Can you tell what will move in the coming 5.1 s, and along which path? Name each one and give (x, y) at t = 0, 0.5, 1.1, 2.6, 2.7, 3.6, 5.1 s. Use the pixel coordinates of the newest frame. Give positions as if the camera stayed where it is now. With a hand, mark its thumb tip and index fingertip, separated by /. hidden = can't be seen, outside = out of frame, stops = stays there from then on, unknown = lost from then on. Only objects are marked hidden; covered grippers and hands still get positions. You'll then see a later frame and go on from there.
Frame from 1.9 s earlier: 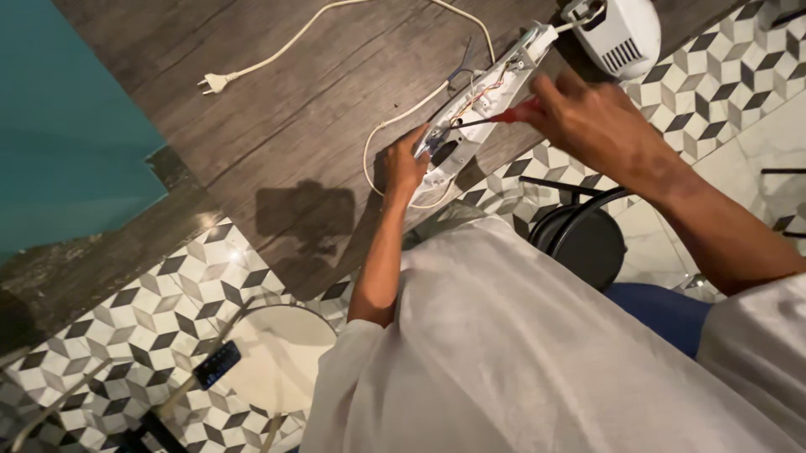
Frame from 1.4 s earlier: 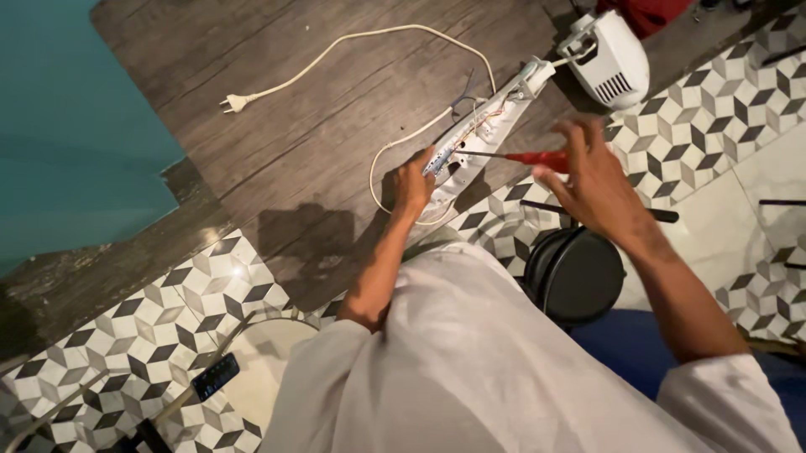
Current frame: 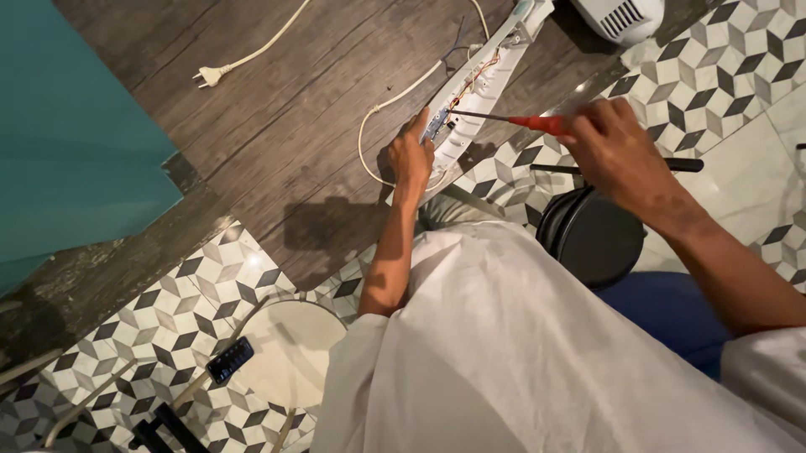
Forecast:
red-handled screwdriver: (526, 121) (530, 124) (530, 125) (542, 61) (503, 51) hidden hidden
long white open fan housing with wiring: (474, 88) (476, 95) (471, 95) (474, 110) (476, 107) (488, 104) (490, 103)
left hand: (429, 142)/(424, 109) (429, 146)/(424, 112) (428, 145)/(423, 112) (432, 152)/(421, 131) (433, 155)/(424, 133) (443, 158)/(433, 140) (445, 154)/(437, 139)
right hand: (568, 139)/(572, 121) (573, 133)/(579, 101) (563, 139)/(578, 103) (615, 65)/(605, 67) (548, 57)/(548, 59) (435, 60)/(429, 54) (451, 157)/(444, 150)

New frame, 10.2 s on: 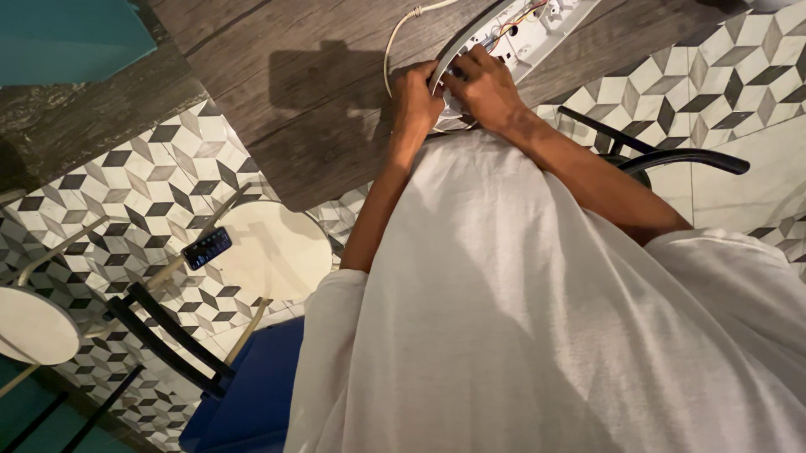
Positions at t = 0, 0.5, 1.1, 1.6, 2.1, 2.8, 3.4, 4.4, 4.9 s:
right hand: (457, 89)/(442, 77) (458, 93)/(448, 78) (451, 90)/(448, 73) (462, 74)/(456, 66) (461, 78)/(457, 68) (463, 85)/(460, 76) (467, 92)/(456, 87) (465, 92)/(459, 82) (473, 88)/(471, 80)

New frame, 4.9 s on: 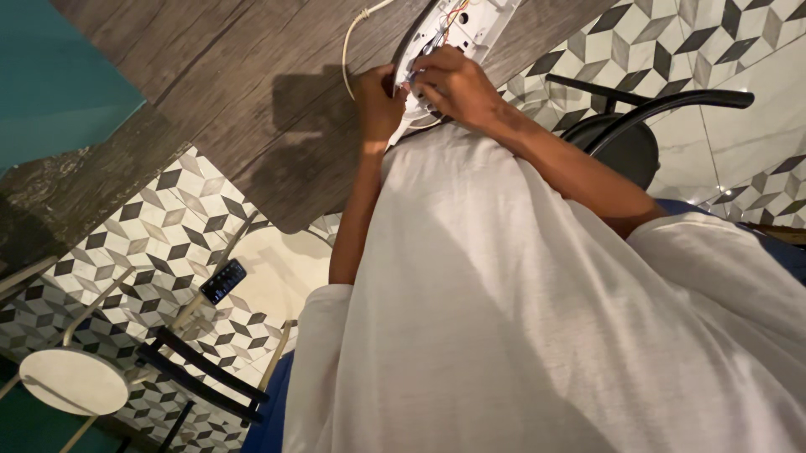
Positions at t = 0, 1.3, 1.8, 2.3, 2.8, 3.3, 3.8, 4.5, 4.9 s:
red-handled screwdriver: hidden hidden hidden hidden (548, 140) (538, 141) (538, 137) (518, 152) (516, 153)
long white open fan housing with wiring: (461, 25) (463, 35) (463, 24) (471, 29) (484, 32) (475, 30) (472, 29) (474, 28) (466, 28)
left hand: (408, 83)/(396, 70) (412, 78)/(399, 54) (411, 78)/(395, 57) (410, 85)/(397, 64) (420, 85)/(411, 63) (422, 88)/(408, 67) stops

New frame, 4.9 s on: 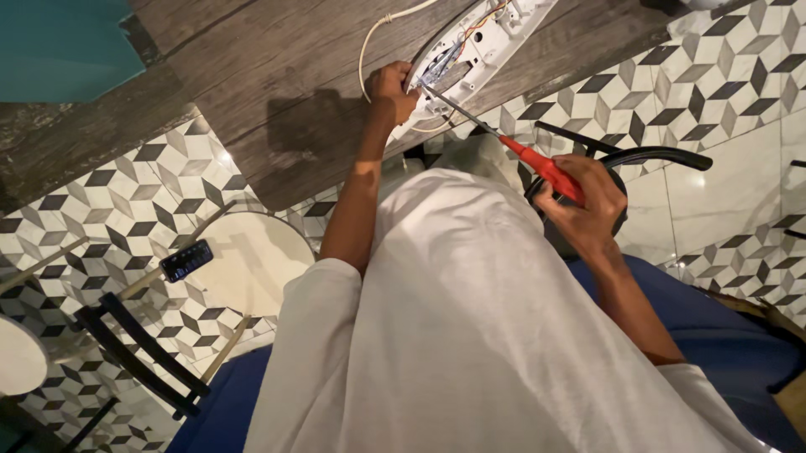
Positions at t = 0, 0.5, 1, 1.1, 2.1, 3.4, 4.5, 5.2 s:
red-handled screwdriver: (519, 148) (509, 143) (480, 116) (471, 113) (410, 66) (442, 101) (466, 106) (551, 87)
long white open fan housing with wiring: (479, 48) (480, 45) (483, 40) (483, 41) (476, 23) (481, 39) (471, 43) (479, 42)
left hand: (419, 90)/(415, 73) (420, 86)/(414, 68) (420, 84)/(415, 67) (419, 84)/(415, 68) (411, 74)/(407, 62) (415, 87)/(404, 60) (412, 85)/(404, 61) (433, 72)/(412, 53)
right hand: (548, 178)/(562, 163) (538, 173)/(552, 156) (518, 155)/(511, 121) (509, 153)/(491, 115) (452, 102)/(435, 66) (497, 142)/(489, 99) (514, 149)/(501, 119) (624, 91)/(620, 97)

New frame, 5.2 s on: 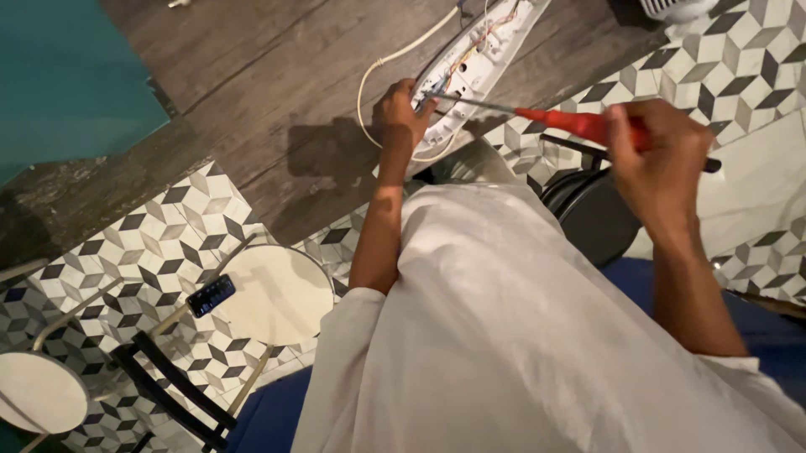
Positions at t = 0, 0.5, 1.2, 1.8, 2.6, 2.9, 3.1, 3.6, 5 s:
red-handled screwdriver: (548, 117) outside outside outside stops
long white open fan housing with wiring: (476, 65) (486, 69) (485, 65) (498, 56) (511, 48) stops
white power cord with plug: (374, 65) (374, 65) (374, 65) (416, 71) (412, 94) (407, 134) (434, 130) (481, 150) (480, 131)
left hand: (435, 100)/(414, 84) (442, 98)/(427, 82) (500, 49)/(484, 16) (534, 24)/(532, 18) (445, 129)/(422, 133) (416, 145)/(413, 145) (450, 146)/(441, 135) (494, 175)/(482, 154) (489, 120)/(485, 119)
right hand: (619, 110)/(617, 116) outside outside outside (543, 10)/(537, 8) (554, 22)/(536, 22) (550, 25)/(532, 21) (497, 98)/(487, 97) (491, 98)/(479, 104)

